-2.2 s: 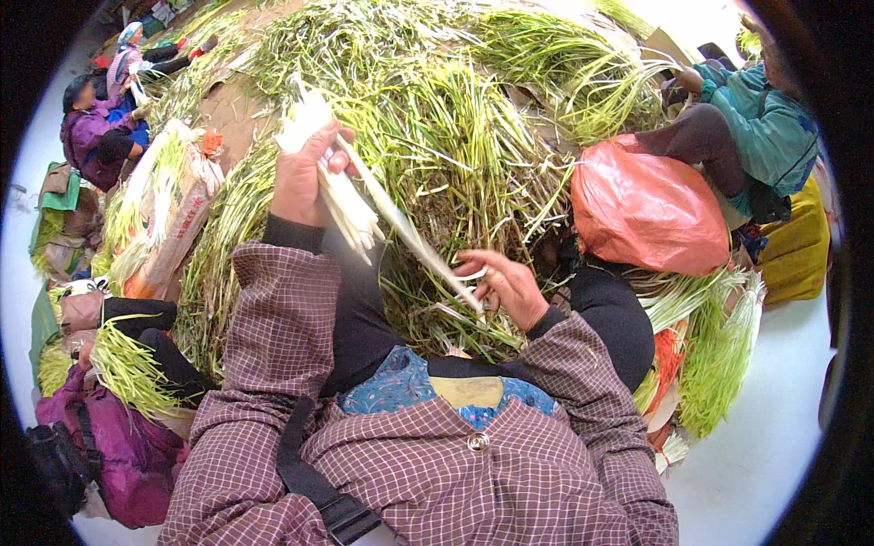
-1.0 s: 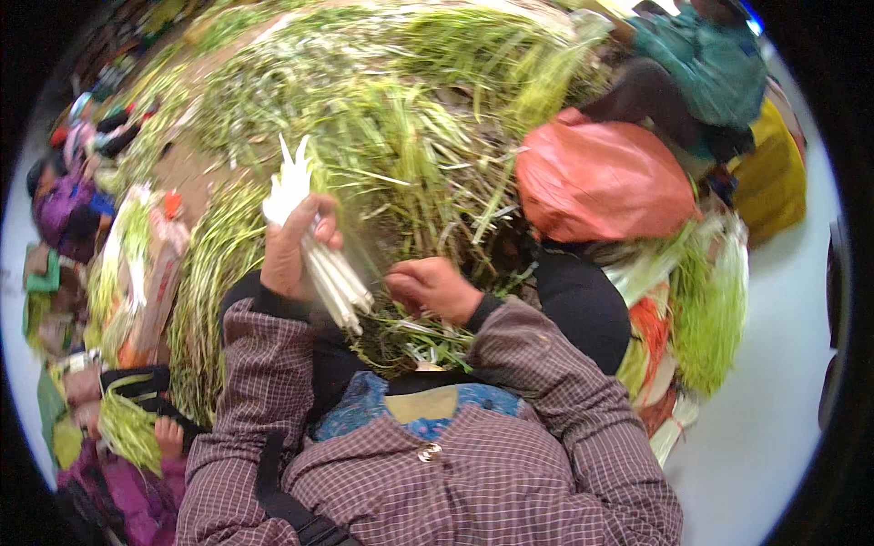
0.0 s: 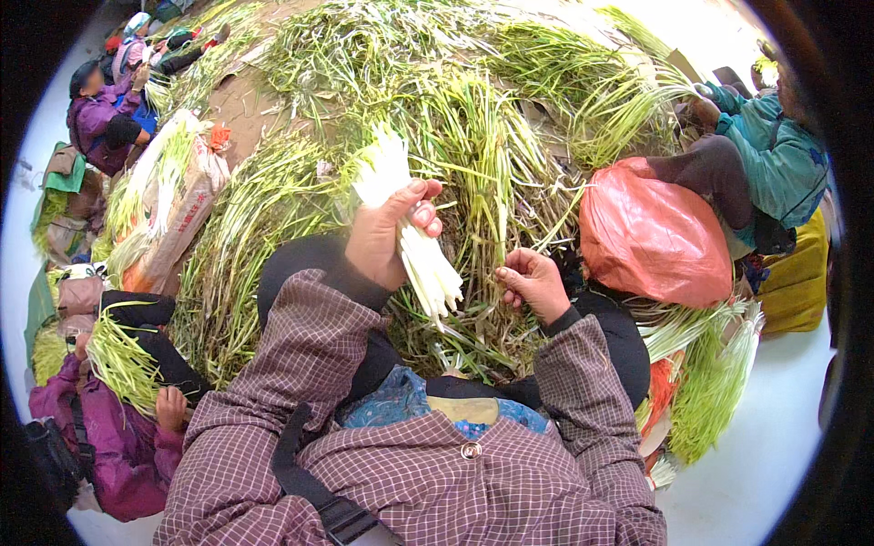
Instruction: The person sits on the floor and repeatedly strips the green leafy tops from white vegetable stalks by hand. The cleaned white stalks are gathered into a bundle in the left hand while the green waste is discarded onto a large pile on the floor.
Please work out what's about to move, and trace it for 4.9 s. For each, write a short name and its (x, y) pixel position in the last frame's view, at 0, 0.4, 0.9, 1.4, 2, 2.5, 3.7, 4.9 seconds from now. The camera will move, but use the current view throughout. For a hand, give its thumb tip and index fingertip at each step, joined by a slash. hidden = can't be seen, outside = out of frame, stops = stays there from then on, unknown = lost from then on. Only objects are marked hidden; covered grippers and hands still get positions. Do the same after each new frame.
bundle of white stalks: (406, 225) (416, 235) (429, 244) (349, 199) (402, 233) (379, 214) (343, 200) (376, 224)
leafy vegetable stalk: (500, 239) (470, 251) (479, 244) (404, 191) (449, 252) (430, 244) (411, 225) hidden
left hand: (419, 179)/(434, 187) (451, 219)/(446, 213) (463, 240)/(458, 235) (337, 146)/(357, 151) (431, 202)/(437, 206) (385, 168)/(396, 175) (329, 145)/(353, 144) (379, 184)/(390, 173)
right hand: (499, 270)/(505, 270) (465, 291)/(478, 289) (477, 246)/(473, 254) (520, 292)/(529, 293) (470, 258)/(447, 248) (468, 299)/(471, 302) (470, 323)/(454, 312) (464, 364)/(458, 334)

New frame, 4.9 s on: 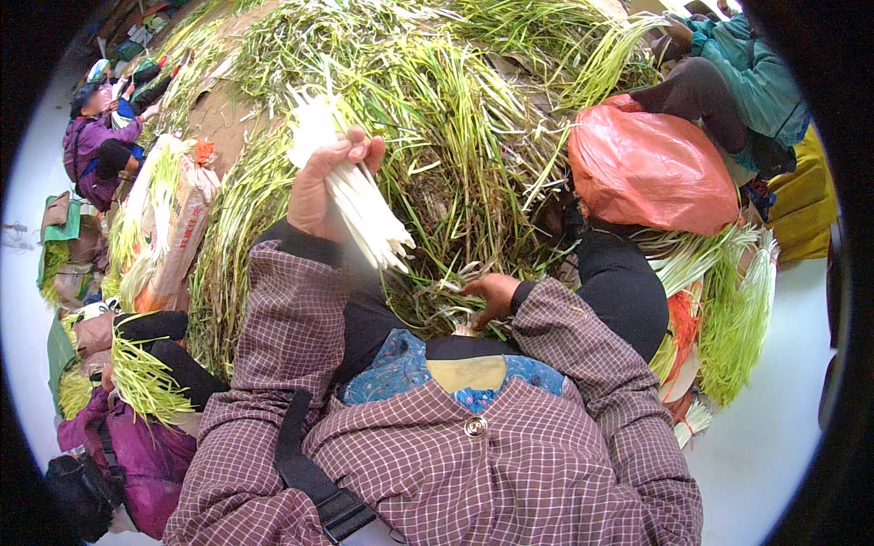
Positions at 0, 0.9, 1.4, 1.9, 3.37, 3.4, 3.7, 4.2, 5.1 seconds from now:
bundle of white stalks: (347, 184) (361, 185) (367, 186) (365, 186) (344, 180) (341, 180) (352, 190) (345, 187) (330, 182)
leafy vegetable stalk: hidden (476, 202) (614, 206) (519, 187) (410, 194) (410, 194) (412, 197) (404, 196) (400, 184)
left hand: (342, 144)/(352, 134) (359, 153)/(368, 137) (369, 148)/(390, 126) (378, 148)/(380, 140) (359, 135)/(366, 135) (350, 132)/(362, 133) (357, 136)/(376, 142) (334, 131)/(354, 134) (314, 125)/(333, 124)
right hand: (475, 323)/(464, 293) (477, 254)/(484, 256) (611, 295)/(590, 277) (518, 228)/(520, 213) (503, 294)/(509, 287) (510, 298)/(516, 290) (476, 224)/(462, 211) (455, 257)/(461, 270) (476, 260)/(451, 278)

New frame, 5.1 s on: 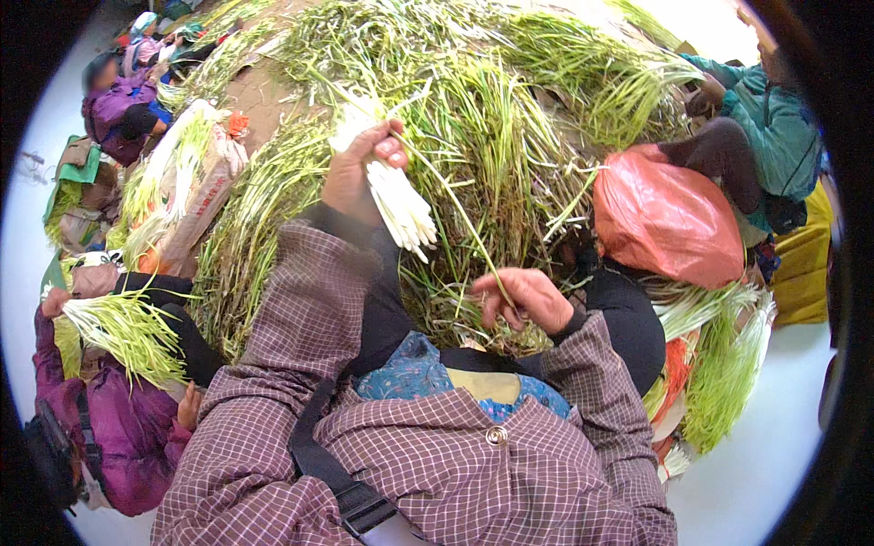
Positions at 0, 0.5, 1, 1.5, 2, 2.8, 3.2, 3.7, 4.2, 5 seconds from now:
bundle of white stalks: (382, 177) (437, 199) (393, 171) (382, 183) (403, 180) (432, 195) (431, 197) (447, 206) stops
leafy vegetable stalk: (449, 194) (470, 177) hidden hidden hidden hidden hidden hidden hidden hidden
leafy vegetable stalk: hidden hidden hidden hidden hidden (507, 214) (511, 220) (483, 229) (490, 220) (487, 231)
left hand: (378, 120)/(396, 124) (460, 182)/(468, 171) (405, 142)/(405, 133) (390, 140)/(400, 137) (409, 137)/(420, 136) (456, 172)/(459, 166) (456, 182)/(458, 177) (476, 193)/(472, 191) stops
right hand: (505, 277)/(477, 290) (480, 229)/(474, 249) (486, 283)/(488, 274) (500, 234)/(503, 226) (493, 224)/(507, 223) (509, 248)/(509, 232) (512, 250)/(517, 230) (492, 256)/(492, 246) (497, 231)/(504, 228) (481, 250)/(485, 246)

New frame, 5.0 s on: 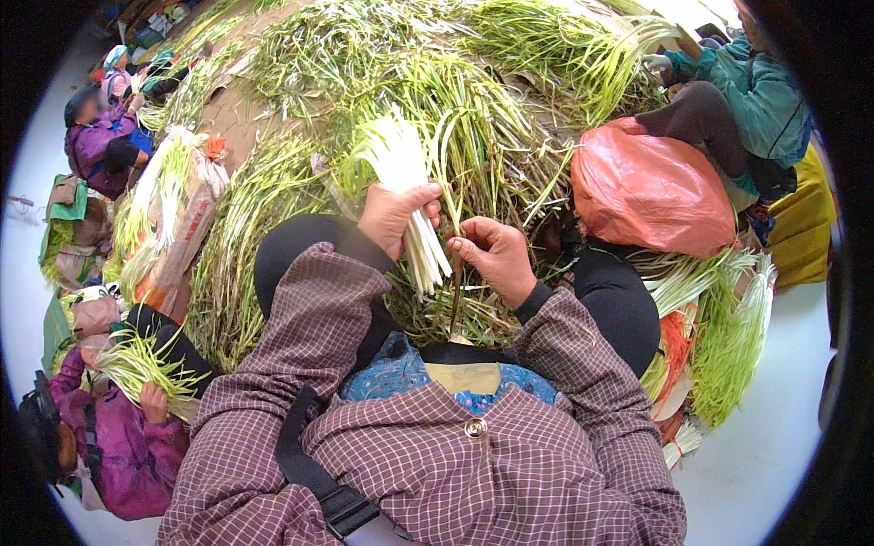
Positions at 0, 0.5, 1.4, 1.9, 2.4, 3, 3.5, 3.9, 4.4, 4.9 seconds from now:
bundle of white stalks: (411, 209) (422, 216) (403, 215) (391, 210) (319, 173) (319, 181) (347, 176) (394, 198) stops
leafy vegetable stalk: (455, 225) (463, 219) (441, 214) (436, 214) (391, 198) (384, 185) (401, 179) hidden hidden hidden
left hand: (437, 187)/(435, 185) (452, 207)/(446, 205) (434, 185)/(439, 186) (418, 179)/(424, 174) (317, 125)/(335, 124) (318, 131)/(338, 132) (345, 131)/(362, 126) (408, 185)/(417, 173) (397, 166)/(409, 155) (409, 167)/(418, 157)
right hand: (451, 244)/(455, 241) (463, 236)/(470, 230) (454, 234)/(455, 222) (453, 235)/(453, 252) (473, 290)/(476, 297) (518, 280)/(517, 274) (458, 267)/(453, 275) (434, 218)/(427, 227) (485, 234)/(484, 236) (465, 261)/(471, 253)

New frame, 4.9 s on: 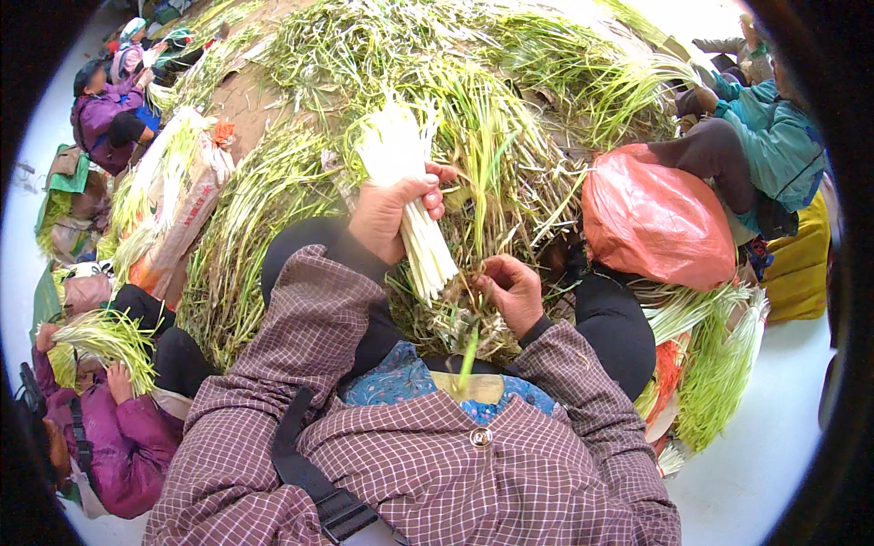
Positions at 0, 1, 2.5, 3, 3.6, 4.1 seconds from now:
bundle of white stalks: (411, 207) (437, 225) (413, 215) (419, 215) (425, 216) (412, 204)
leafy vegetable stalk: (479, 232) (471, 236) (469, 223) (457, 237) (458, 243) (439, 231)
left hand: (434, 182)/(443, 172) (472, 226)/(466, 219) (448, 188)/(443, 183) (453, 213)/(444, 205) (455, 211)/(450, 203) (439, 197)/(432, 184)
right hand: (475, 279)/(482, 271) (485, 232)/(478, 232) (469, 244)/(463, 242) (453, 258)/(460, 256) (467, 246)/(458, 251) (449, 302)/(454, 305)

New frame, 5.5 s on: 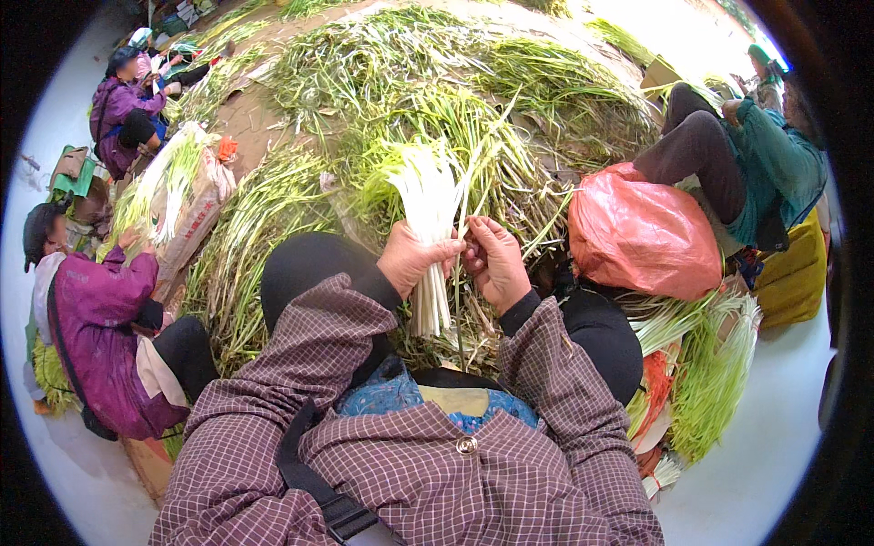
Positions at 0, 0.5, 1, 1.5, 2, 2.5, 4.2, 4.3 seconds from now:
bundle of white stalks: (429, 243) (405, 225) (388, 214) (380, 210) (391, 220) (387, 219) (396, 225) (396, 226)
leafy vegetable stalk: (459, 232) (436, 236) (461, 213) hidden hidden hidden hidden hidden
left hand: (461, 243)/(457, 235) (433, 207)/(426, 202) (401, 187)/(398, 176) (396, 183)/(398, 177) (400, 195)/(407, 188) (396, 190)/(402, 185) (420, 207)/(422, 202) (417, 204)/(418, 200)
right hand: (474, 219)/(471, 224) (478, 261)/(466, 252) (473, 279)/(462, 300) (452, 291)/(450, 295) (470, 251)/(488, 244) (511, 243)/(505, 241) (459, 248)/(460, 247) (461, 246)/(459, 245)

